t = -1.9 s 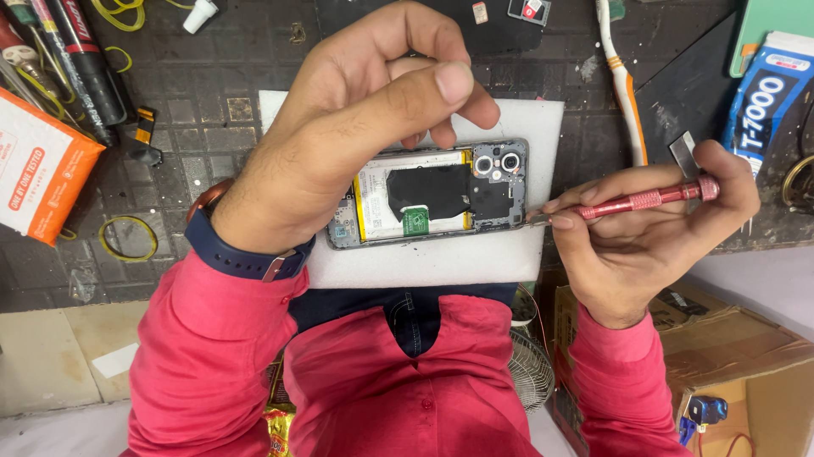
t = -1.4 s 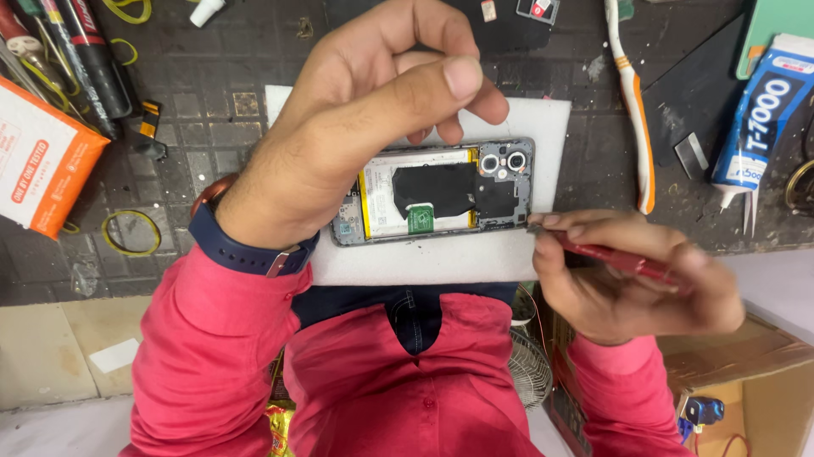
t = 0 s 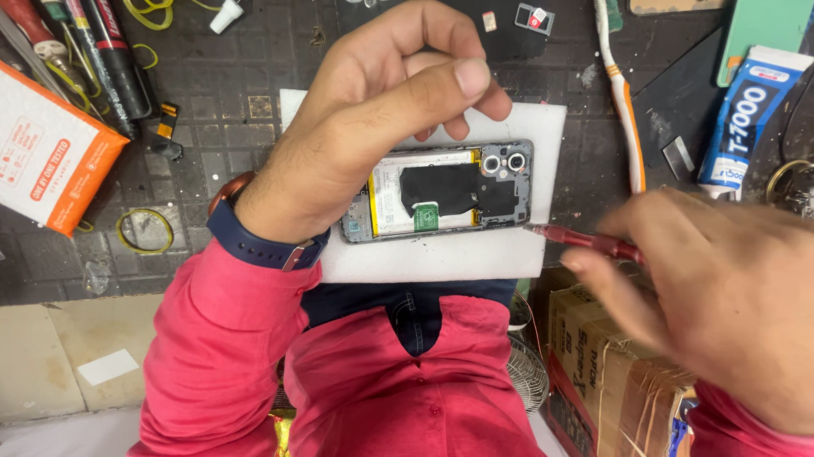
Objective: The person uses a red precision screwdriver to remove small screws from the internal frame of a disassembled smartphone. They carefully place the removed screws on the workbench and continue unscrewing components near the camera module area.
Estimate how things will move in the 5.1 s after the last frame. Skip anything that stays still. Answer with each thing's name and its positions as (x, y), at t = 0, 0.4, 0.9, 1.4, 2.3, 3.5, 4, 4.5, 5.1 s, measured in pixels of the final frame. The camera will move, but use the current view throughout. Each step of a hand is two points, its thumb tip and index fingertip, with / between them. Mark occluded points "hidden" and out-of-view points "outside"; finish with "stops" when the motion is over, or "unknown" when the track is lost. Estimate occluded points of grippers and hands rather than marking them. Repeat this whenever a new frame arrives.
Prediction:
red precision screwdriver: (591, 241) (598, 233) (596, 242) (605, 235) (734, 114) (730, 151) (632, 261) (650, 277) outside
left hand: (463, 79)/(474, 71) (460, 60)/(472, 63) outside/(403, 29) outside (440, 42)/(436, 23) (436, 68)/(434, 62) (425, 208)/(414, 193) (415, 199)/(413, 199) (477, 132)/(483, 119)
right hand: (579, 257)/(637, 244) (591, 254)/(639, 217) (581, 261)/(624, 240) (564, 244)/(633, 219) (680, 107)/outside (695, 137)/(808, 129) (614, 261)/(685, 248) (627, 277)/(692, 270) outside

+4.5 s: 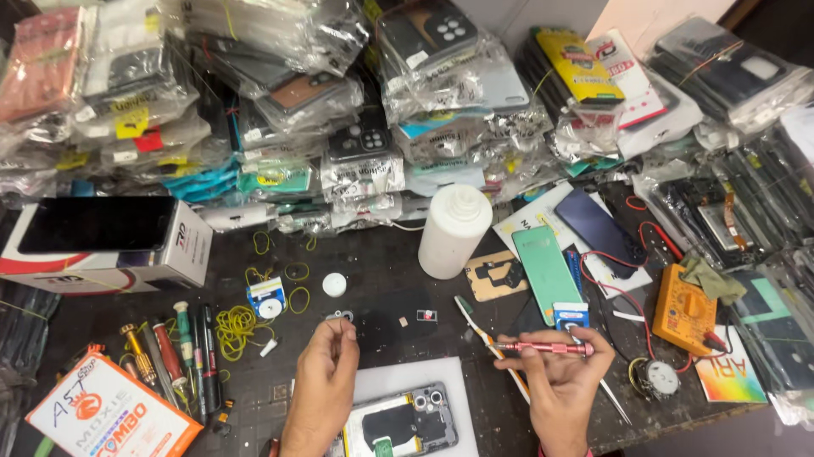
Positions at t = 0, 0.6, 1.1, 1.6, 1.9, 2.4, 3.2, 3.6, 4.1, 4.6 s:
red precision screwdriver: (544, 347) (643, 316) (469, 427) (499, 380) (569, 316) (564, 311) (485, 318) (448, 288) stops
left hand: (353, 336)/(356, 336) (354, 283)/(351, 276) (346, 252)/(354, 240) (348, 242)/(356, 229) (346, 243)/(356, 228) (349, 237)/(358, 228) (351, 241)/(359, 279) (358, 251)/(366, 287) (366, 254)/(368, 286) (374, 258)/(367, 282)
right hand: (529, 351)/(569, 331) (621, 305)/(685, 326) (456, 424)/(517, 430) (486, 384)/(548, 336) (573, 313)/(608, 255) (570, 306)/(608, 252) (442, 313)/(560, 297) (405, 281)/(508, 280) (410, 279)/(505, 276) (404, 281)/(508, 272)

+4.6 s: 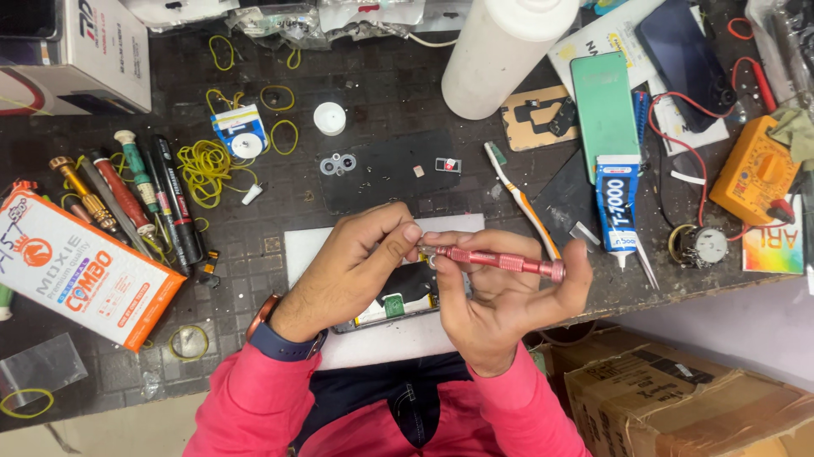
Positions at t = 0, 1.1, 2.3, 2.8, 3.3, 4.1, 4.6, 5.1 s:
red precision screwdriver: (493, 259) (520, 290) (500, 281) (511, 276) (519, 284) (503, 280) (515, 276) (508, 267)
left hand: (416, 227)/(403, 252) (391, 195)/(402, 212) (388, 191)/(398, 209) (369, 185)/(362, 187) (395, 206)/(389, 193) (386, 197)/(378, 196) (348, 170)/(345, 174) (357, 181)/(378, 204)
right hand: (444, 253)/(568, 248) (487, 299)/(573, 271) (493, 287)/(518, 272) (515, 288)/(546, 269) (516, 297)/(556, 282) (499, 296)/(530, 276) (496, 286)/(540, 270) (470, 296)/(470, 264)

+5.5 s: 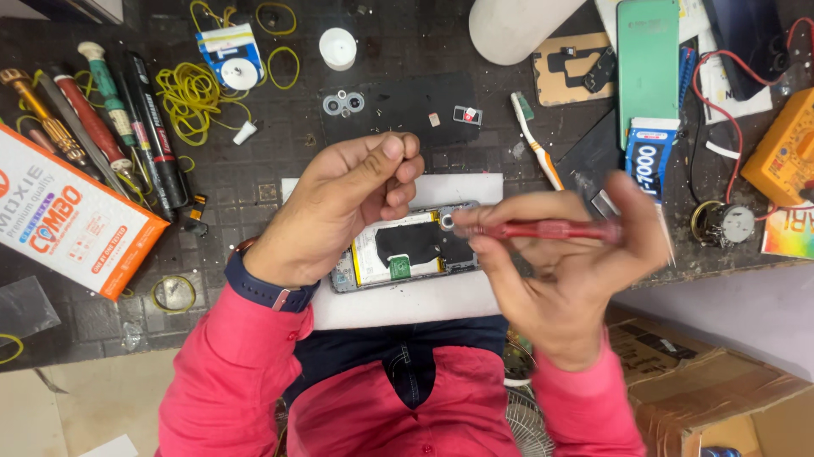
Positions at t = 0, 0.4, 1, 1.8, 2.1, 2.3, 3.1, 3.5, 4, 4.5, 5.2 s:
red precision screwdriver: (537, 228) (516, 192) (516, 196) (586, 210) (565, 231) (553, 225) (546, 218) (543, 219) (508, 217) (521, 210) (531, 205)
left hand: (394, 138)/(418, 163) (402, 151)/(428, 168) (406, 149)/(433, 164) (377, 124)/(411, 147) (378, 128)/(405, 152) (375, 131)/(402, 152) (374, 135)/(399, 153) (379, 137)/(403, 152) (367, 132)/(394, 148) (365, 118)/(358, 115) (376, 131)/(377, 112)
right hand: (479, 230)/(586, 181) (456, 172)/(573, 182) (455, 170)/(568, 184) (529, 200)/(688, 197) (522, 226)/(654, 221) (514, 217)/(628, 216) (509, 217)/(609, 189) (503, 218)/(601, 193) (504, 216)/(518, 195) (515, 223)/(542, 207) (514, 215)/(550, 185)

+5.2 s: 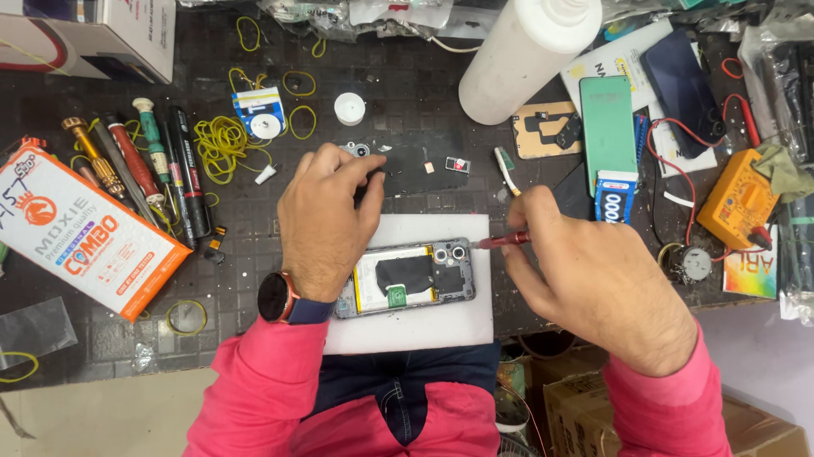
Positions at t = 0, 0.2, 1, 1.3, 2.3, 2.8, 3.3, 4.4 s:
red precision screwdriver: (511, 239) (521, 238) (512, 237) (502, 239) (541, 228) (497, 222) (488, 222) (512, 280)
left hand: (380, 177)/(381, 162) (376, 174)/(379, 161) (405, 196)/(404, 187) (403, 189)/(399, 184) (430, 211)/(424, 195) (426, 220)/(426, 203) unknown
right hand: (498, 247)/(526, 222) (496, 242)/(541, 235) (487, 245)/(536, 237) (485, 247)/(519, 221) (500, 226)/(575, 202) (458, 216)/(535, 194) (453, 214)/(519, 201) (480, 290)/(539, 252)

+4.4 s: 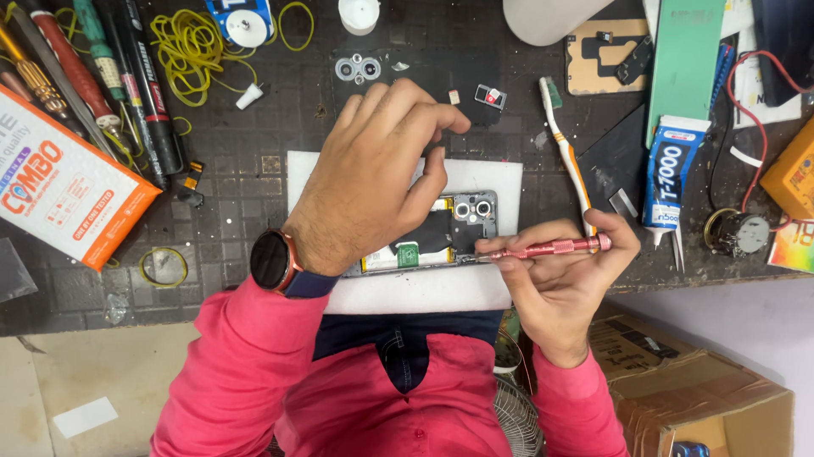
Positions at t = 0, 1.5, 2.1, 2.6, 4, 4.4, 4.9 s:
red precision screwdriver: (544, 249) (529, 281) (473, 267) (504, 280) (498, 278) (494, 279) (486, 267)
left hand: (434, 154)/(453, 124) (434, 155)/(451, 123) (433, 148)/(442, 120) (428, 131)/(433, 105) (387, 111)/(382, 111) (386, 109)/(378, 109) (390, 106)/(388, 89)
right hand: (503, 256)/(583, 220) (483, 266)/(557, 266) (472, 279)/(487, 264) (488, 292)/(545, 287) (495, 295)/(545, 292) (496, 298)/(535, 290) (475, 277)/(506, 236)

